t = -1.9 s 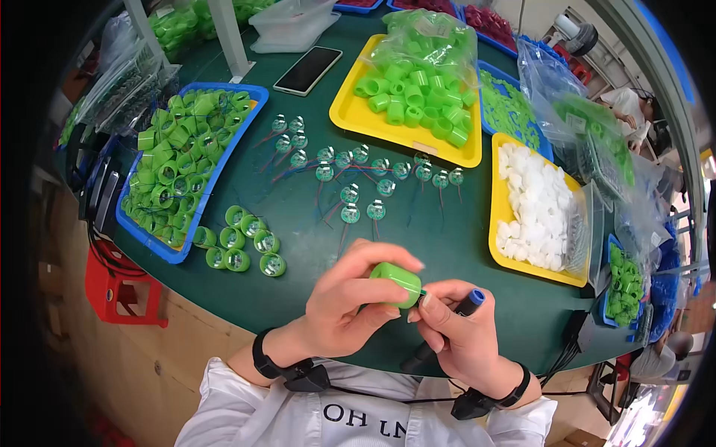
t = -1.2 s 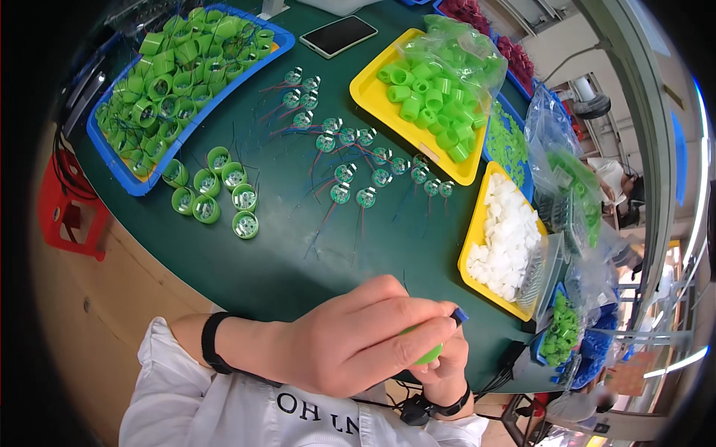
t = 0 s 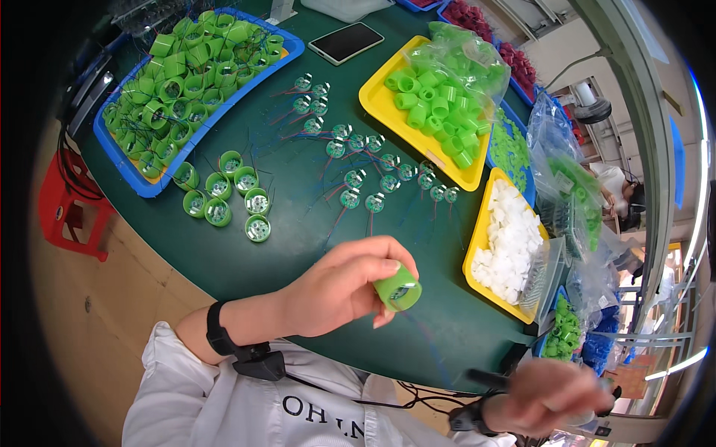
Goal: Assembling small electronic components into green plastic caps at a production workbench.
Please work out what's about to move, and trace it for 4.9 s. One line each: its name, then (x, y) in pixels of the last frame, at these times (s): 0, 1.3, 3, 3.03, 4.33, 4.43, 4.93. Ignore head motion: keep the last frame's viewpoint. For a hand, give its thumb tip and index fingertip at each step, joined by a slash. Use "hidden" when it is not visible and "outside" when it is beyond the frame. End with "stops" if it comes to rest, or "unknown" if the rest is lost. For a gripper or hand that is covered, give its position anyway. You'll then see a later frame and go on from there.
black marker with blue end: (531, 391) (422, 289) (496, 374) (489, 375) (514, 372) (511, 360) (538, 244)
green plastic cap: (397, 287) (371, 275) (380, 323) (381, 325) (377, 309) (371, 306) (284, 281)
round circuit board with wires: (401, 293) hidden hidden hidden hidden hidden (290, 283)
left hand: (391, 264)/(416, 273) (365, 261)/(362, 276) (382, 284)/(398, 315) (385, 286)/(399, 317) (387, 291)/(391, 298) (392, 317)/(384, 284) (296, 298)/(283, 271)
right hand: (602, 406)/(550, 406) (469, 288)/(429, 304) (629, 415)/(556, 417) (622, 415)/(546, 416) (614, 384)/(559, 393) (608, 376)/(553, 385) (530, 220)/(527, 236)

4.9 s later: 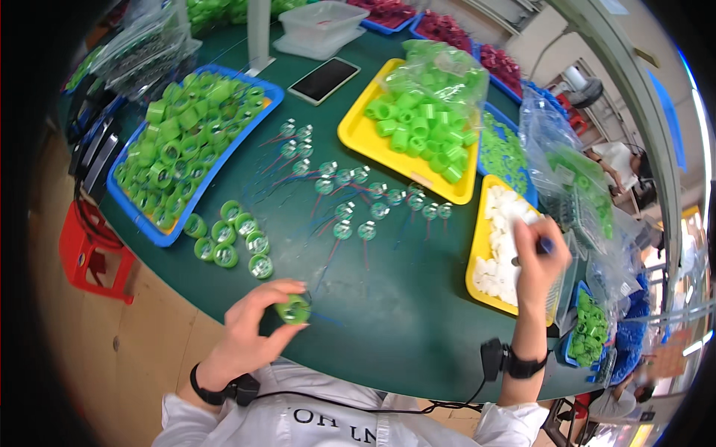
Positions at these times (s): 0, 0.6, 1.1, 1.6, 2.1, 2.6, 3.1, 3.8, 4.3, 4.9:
black marker with blue end: (535, 250) (486, 198) (421, 334) (400, 251) (427, 274) (438, 342) (433, 350) (445, 333) (445, 340) (539, 395)
green plastic cap: (293, 310) (234, 264) (228, 270) stops
green plastic cap: hidden (461, 173) (367, 302) (341, 285) (340, 274) (368, 322) (380, 332) (401, 357) (399, 354) (378, 335)
round circuit board with wires: (293, 311) (254, 288) (229, 272) stops
round circuit board with wires: (366, 230) (366, 230) (366, 230) (371, 244) (381, 260) (393, 319) hidden hidden hidden (378, 334)
left hand: (305, 324)/(289, 300) (265, 265)/(250, 233) (359, 313)/(369, 274) (325, 291)/(347, 260) (318, 266)/(345, 247) (373, 341)/(373, 310) (386, 358)/(388, 324) (424, 359)/(402, 331) (418, 351)/(400, 327) (379, 303)/(392, 331)
right hand: (522, 228)/(524, 244) (460, 183)/(475, 176) (383, 313)/(393, 283) (382, 245)/(376, 234) (394, 274)/(397, 269) (392, 335)/(398, 333) (398, 339)/(401, 327) (442, 347)/(412, 347) (440, 351)/(404, 354) (622, 442)/(559, 439)

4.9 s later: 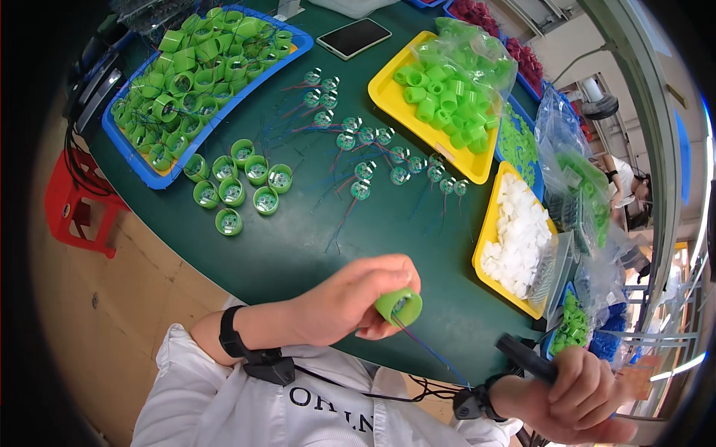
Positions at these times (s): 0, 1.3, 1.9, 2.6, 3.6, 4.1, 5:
black marker with blue end: (556, 375) (473, 211) (400, 226) (414, 239) (486, 323) (472, 330) (466, 315)
green plastic cap: (398, 305) (285, 273) (286, 238) stops
round circuit board with wires: (401, 304) (285, 276) (285, 258) (286, 239) stops
round circuit board with wires: (359, 190) (359, 190) (369, 210) (376, 216) (441, 290) (419, 294) (429, 289)
left hand: (404, 270)/(412, 301) (305, 292)/(296, 254) (318, 254)/(315, 212) (429, 104)/(431, 86) (393, 247)/(416, 263) (406, 261)/(415, 274) (419, 290)/(424, 256)
right hand: (628, 424)/(574, 419) (487, 203)/(461, 220) (380, 223)/(380, 204) (391, 237)/(385, 224) (446, 306)/(452, 295) (422, 319)/(432, 309) (427, 297)/(433, 287)

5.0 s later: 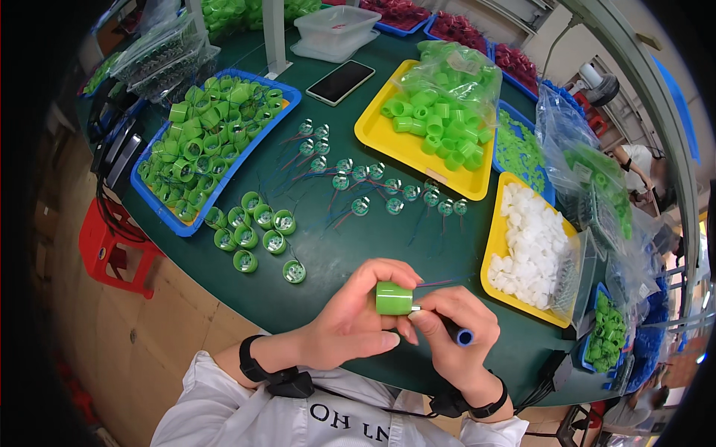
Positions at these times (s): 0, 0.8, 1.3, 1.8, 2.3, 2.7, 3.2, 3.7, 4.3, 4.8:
black marker with blue end: (453, 330) (469, 325) (472, 344) (465, 336) (459, 329) (422, 343) (491, 380) (448, 358) (484, 356) (316, 279)
green plastic cap: (394, 298) (430, 348) (428, 356) (419, 339) (405, 346) (391, 301) (395, 319) (403, 327) (331, 332) (257, 283)
round circuit board with wires: (414, 306) hidden hidden hidden hidden hidden (394, 320) hidden hidden (257, 284)
left hand: (395, 307)/(403, 276) (444, 353)/(432, 317) (444, 352)/(430, 319) (428, 366)/(428, 324) (408, 362)/(421, 338) (398, 311)/(402, 286) (397, 296)/(411, 321) (396, 303)/(406, 324) (334, 340)/(337, 314) (266, 298)/(248, 272)
right hand: (415, 314)/(417, 304) (440, 343)/(430, 333) (459, 364)/(432, 336) (447, 353)/(423, 338) (435, 362)/(412, 333) (431, 313)/(403, 313) outside/(524, 435) (522, 383)/(469, 383) (606, 370)/(529, 385) (300, 290)/(314, 244)

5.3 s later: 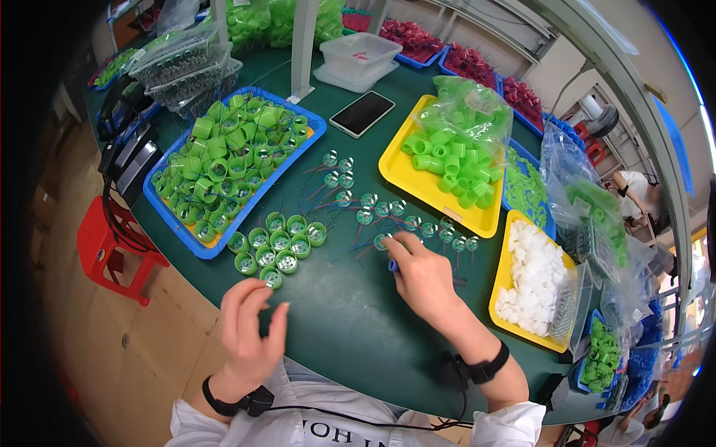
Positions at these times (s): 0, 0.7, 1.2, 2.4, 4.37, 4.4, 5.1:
black marker with blue end: (420, 274) (433, 263) (433, 266) (433, 335) (477, 353) (477, 353) (515, 398)
green plastic cap: hidden hidden (450, 176) (377, 322) (444, 369) (445, 370) (424, 353)
round circuit board with wires: (381, 241) (384, 259) hidden (396, 317) hidden hidden (425, 354)
left hand: (281, 305)/(271, 289) (417, 154)/(425, 143) (431, 157)/(452, 154) (376, 318)/(377, 313) (457, 371)/(453, 343) (457, 369)/(455, 341) (424, 327)/(436, 358)
right hand: (393, 266)/(385, 248) (401, 269)/(395, 260) (398, 281)/(397, 276) (405, 319)/(403, 316) (473, 371)/(444, 352) (474, 369)/(444, 354) (611, 444)/(556, 435)

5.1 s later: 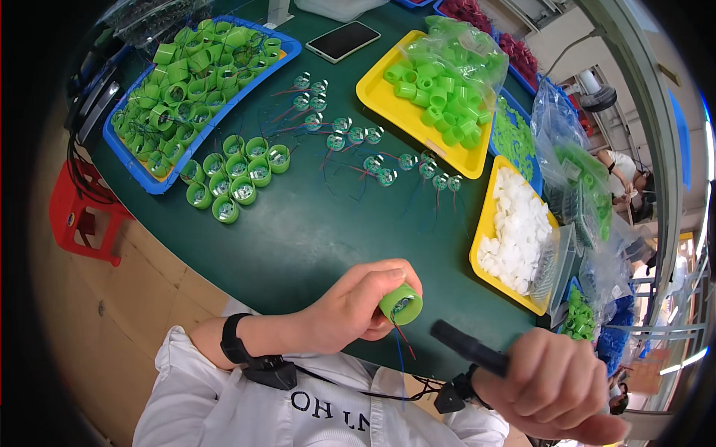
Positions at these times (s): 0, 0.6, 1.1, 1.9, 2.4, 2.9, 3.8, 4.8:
black marker with blue end: (512, 368) (465, 328) (514, 313) (486, 160) (466, 203) (425, 201) (423, 278) (449, 317)
green plastic cap: (401, 303) (399, 295) (379, 275) (293, 199) (291, 190) stops
green plastic cap: hidden hidden hidden (455, 138) (418, 182) (358, 267) (336, 256) (388, 300)
round circuit board with wires: (402, 304) hidden hidden (293, 200) (291, 191) stops
round circuit board with wires: (387, 177) (387, 177) (387, 177) (387, 177) (387, 177) (390, 177) (380, 267) hidden
left hand: (400, 270)/(414, 309) (388, 270)/(398, 297) (405, 283)/(390, 258) (295, 224)/(289, 190) (367, 258)/(373, 221) (323, 251)/(373, 236) (331, 272)/(350, 236) (387, 322)/(400, 272)
right hand: (621, 434)/(558, 417) (518, 362)/(480, 358) (609, 327)/(555, 346) (458, 147)/(476, 155) (423, 198)/(434, 168) (403, 189)/(399, 173) (384, 276)/(384, 270) (413, 310)/(402, 295)

